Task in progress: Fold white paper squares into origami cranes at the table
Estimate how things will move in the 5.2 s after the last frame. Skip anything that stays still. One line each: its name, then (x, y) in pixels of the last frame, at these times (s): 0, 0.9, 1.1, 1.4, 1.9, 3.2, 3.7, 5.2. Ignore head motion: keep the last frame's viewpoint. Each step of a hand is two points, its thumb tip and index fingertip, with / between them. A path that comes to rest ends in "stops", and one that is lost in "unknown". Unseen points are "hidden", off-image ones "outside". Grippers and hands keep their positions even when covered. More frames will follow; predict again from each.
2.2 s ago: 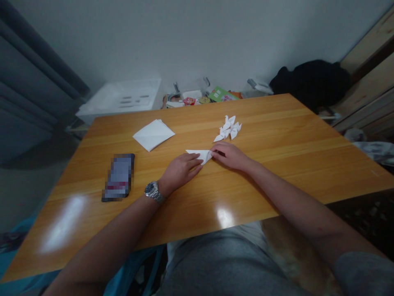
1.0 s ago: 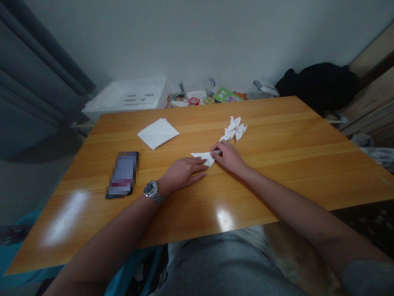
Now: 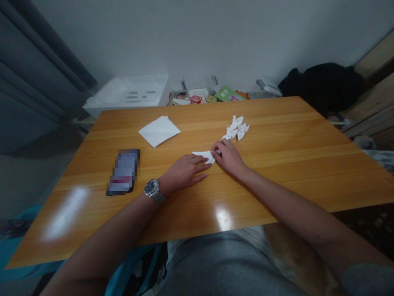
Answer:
right hand: (213, 152)/(213, 152) (213, 152)/(213, 152) (214, 151)/(213, 151) (216, 164)/(209, 157) (219, 169)/(212, 162) (221, 172)/(213, 162) (221, 170)/(212, 162) (226, 160)/(221, 154)

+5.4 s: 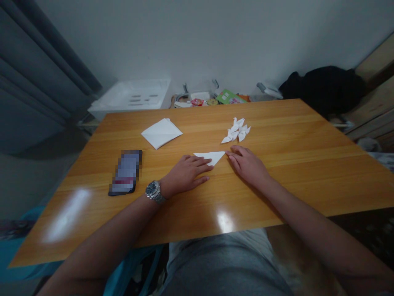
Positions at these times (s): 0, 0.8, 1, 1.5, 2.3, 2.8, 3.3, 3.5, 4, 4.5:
left hand: (209, 178)/(214, 169) (209, 179)/(212, 169) (207, 177)/(210, 168) (204, 169)/(203, 157) (201, 171)/(204, 156) (208, 172)/(209, 162) (206, 169)/(210, 164) (207, 171)/(211, 164) (208, 168)/(210, 163) (210, 167)/(209, 164)
right hand: (230, 157)/(225, 153) (222, 171)/(216, 160) (223, 171)/(216, 160) (218, 188)/(207, 175) (218, 165)/(211, 162) (217, 166)/(213, 164) (216, 169)/(211, 167) (216, 168)/(212, 168) (215, 164)/(213, 167) (213, 165)/(212, 167)

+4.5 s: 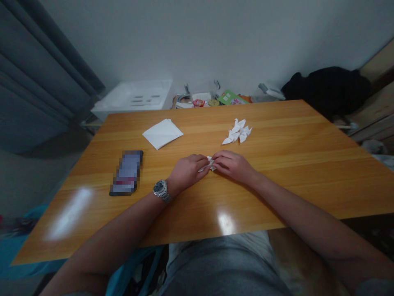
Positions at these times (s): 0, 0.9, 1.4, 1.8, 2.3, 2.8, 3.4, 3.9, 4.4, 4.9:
left hand: (210, 168)/(210, 165) (206, 162)/(206, 162) (207, 162)/(207, 161) (207, 160)/(207, 161) (202, 159)/(203, 157) (207, 162)/(203, 169) (203, 162)/(203, 166) (207, 163)/(208, 166) (209, 161)/(213, 159) (203, 153)/(211, 160)
right hand: (214, 166)/(212, 168) (218, 165)/(214, 159) (213, 169)/(210, 163) (214, 166)/(210, 163) (214, 167)/(214, 166) (212, 171)/(211, 168) (215, 169)/(211, 167) stops

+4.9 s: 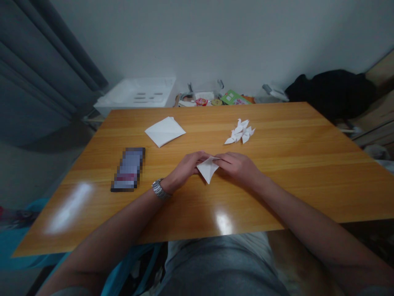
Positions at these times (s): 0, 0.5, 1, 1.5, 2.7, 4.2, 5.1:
folded white origami paper: (207, 169) (208, 166) (208, 163) (210, 167) (213, 171) (214, 176) (211, 173)
left hand: (204, 152)/(212, 160) (207, 156)/(208, 157) (207, 158)/(205, 152) (211, 162)/(209, 153) (212, 160)/(210, 161) (213, 163)/(212, 165) (210, 158)/(209, 162)

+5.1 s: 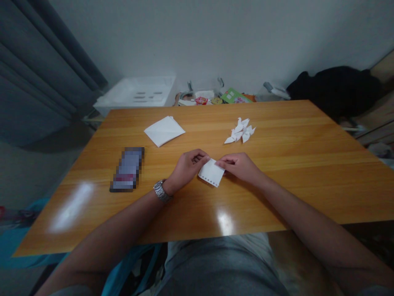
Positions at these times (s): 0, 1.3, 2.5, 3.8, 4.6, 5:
folded white origami paper: (211, 173) (214, 174) (219, 173) (222, 166) (211, 163) (210, 164)
left hand: (210, 158)/(209, 161) (213, 162)/(213, 163) (214, 165)/(214, 165) (213, 162)/(211, 165) (204, 160)/(202, 163) (204, 162)/(205, 159)
right hand: (217, 163)/(217, 169) (217, 164)/(217, 169) (219, 159)/(217, 162) (223, 153)/(222, 157) (218, 165)/(209, 158) (217, 166)/(208, 158)

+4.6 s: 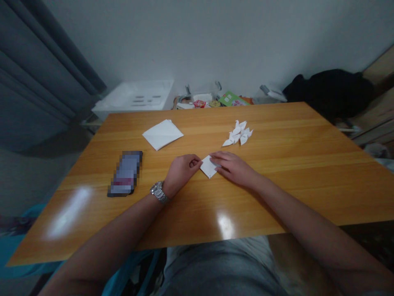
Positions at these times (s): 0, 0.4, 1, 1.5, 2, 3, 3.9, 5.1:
folded white origami paper: (209, 166) (209, 167) (208, 168) (209, 168) (210, 166) (211, 165) (217, 169) (217, 169)
left hand: (202, 163)/(201, 165) (202, 165)/(203, 162) (207, 171)/(205, 162) (209, 175)/(209, 167) (210, 178)/(210, 166) (209, 176)/(210, 167) (213, 188)/(216, 177) (214, 186)/(221, 176)
right hand: (216, 168)/(208, 161) (216, 169)/(207, 161) (214, 168)/(206, 159) (214, 169)/(207, 158) (215, 165)/(208, 157) (221, 165)/(215, 164) (220, 162)/(220, 165) (218, 161)/(222, 164)

